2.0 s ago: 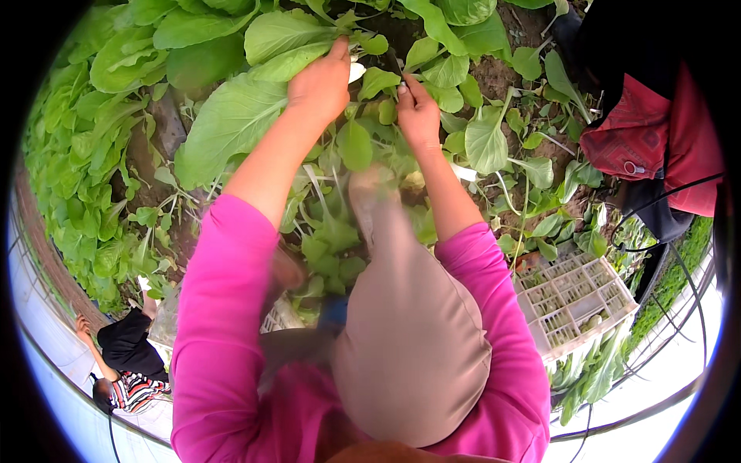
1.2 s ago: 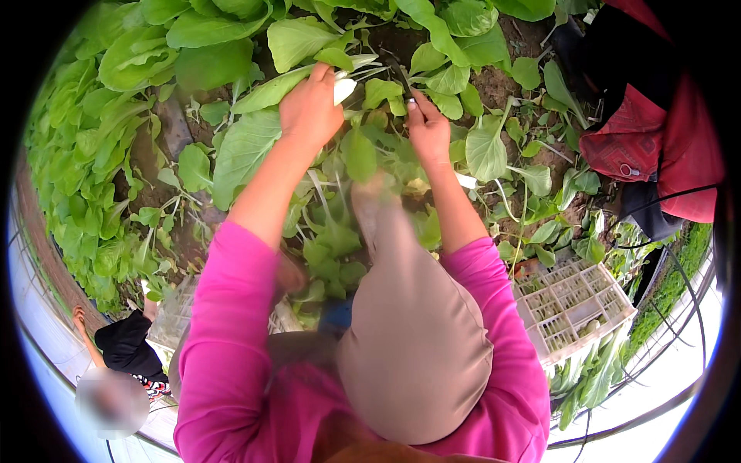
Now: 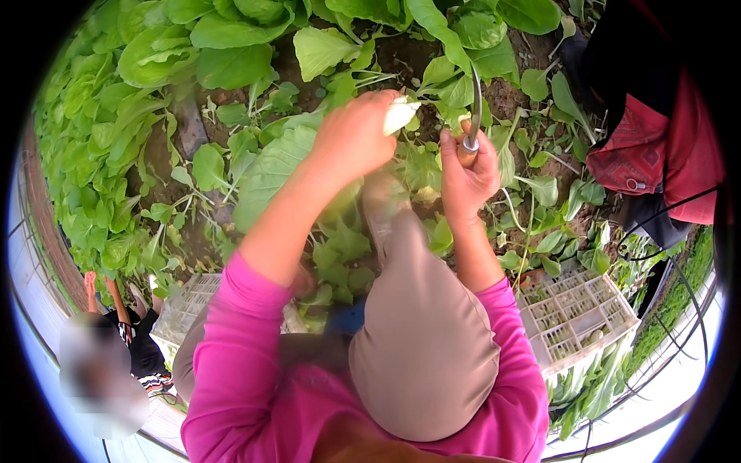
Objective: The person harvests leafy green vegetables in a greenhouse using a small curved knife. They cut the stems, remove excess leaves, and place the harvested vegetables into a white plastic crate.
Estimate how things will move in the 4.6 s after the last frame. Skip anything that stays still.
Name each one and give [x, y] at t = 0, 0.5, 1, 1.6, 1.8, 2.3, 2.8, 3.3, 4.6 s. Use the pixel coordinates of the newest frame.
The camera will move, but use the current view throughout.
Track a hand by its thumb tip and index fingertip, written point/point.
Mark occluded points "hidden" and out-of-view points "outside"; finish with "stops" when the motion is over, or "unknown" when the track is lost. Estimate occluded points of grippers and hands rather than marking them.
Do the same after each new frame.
small curved knife: [475, 112] [399, 68] [392, 62] [390, 63] [414, 81] [525, 115] [463, 113] [453, 108] [421, 86]
bunch of leafy greens: [295, 156] [255, 120] [252, 124] [258, 131] [262, 142] [315, 213] [343, 183] [298, 184] [251, 108]
left hand: [384, 132]/[391, 95] [333, 90]/[340, 68] [330, 97]/[338, 77] [328, 100]/[336, 76] [326, 114]/[332, 84] [379, 230]/[393, 189] [414, 201]/[404, 149] [368, 169]/[376, 128] [336, 71]/[351, 50]
right hand: [439, 137]/[458, 125] [401, 84]/[404, 74] [399, 78]/[400, 73] [398, 77]/[401, 69] [412, 100]/[422, 94] [463, 149]/[488, 127] [421, 160]/[422, 142] [428, 137]/[444, 134] [415, 94]/[416, 89]

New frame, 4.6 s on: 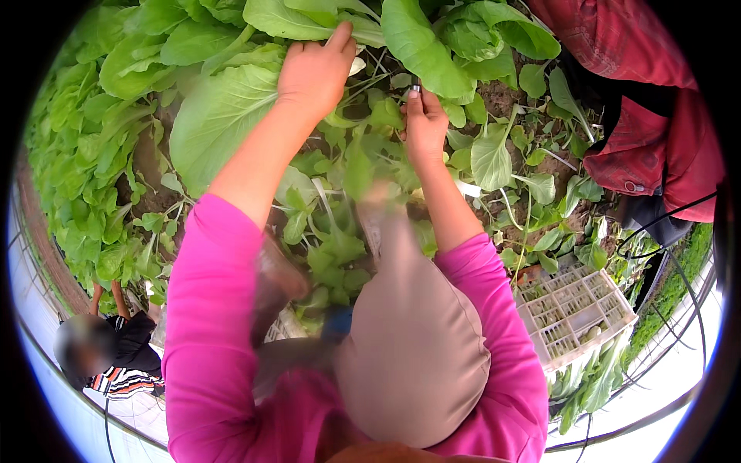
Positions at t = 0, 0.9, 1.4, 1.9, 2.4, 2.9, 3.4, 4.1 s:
small curved knife: [415, 84] [537, 155] [513, 132] [458, 102] [441, 79] [435, 76] hidden hidden
bunch of leafy greens: [237, 113] [385, 187] [313, 187] [330, 54] [266, 57] [261, 70] [267, 76] [240, 99]
large bok choy plant: [465, 37] [465, 37] [465, 37] [465, 37] [400, 2] [377, 4] [386, 3] [378, 61]
left hand: [325, 71]/[340, 48] [441, 218]/[459, 152] [396, 180]/[420, 140] [431, 92]/[447, 81] [383, 40]/[394, 25] [374, 45]/[382, 28] [372, 50]/[383, 36] [296, 161]/[290, 121]
right hand: [408, 93]/[409, 87] [464, 187]/[484, 158] [490, 166]/[496, 142] [456, 111]/[455, 102] [446, 75]/[442, 69] [444, 66]/[436, 67] [435, 61]/[427, 64] [418, 117]/[437, 79]

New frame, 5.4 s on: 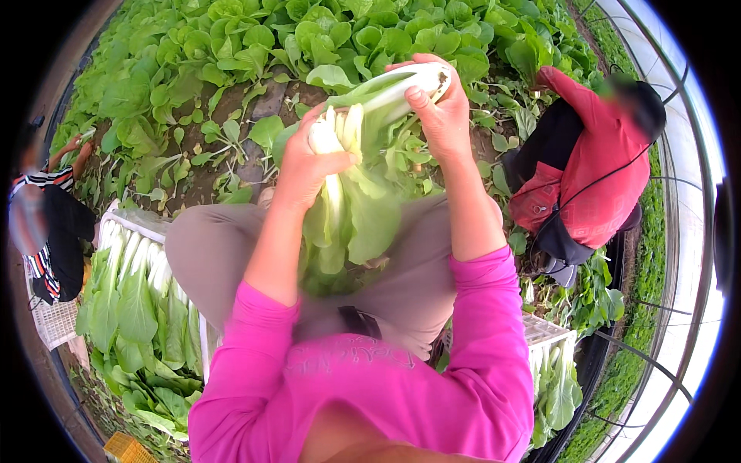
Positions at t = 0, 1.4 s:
large bok choy plant: [368, 97] [366, 139]
right hand: [411, 89]/[418, 57] [356, 95]/[349, 83]

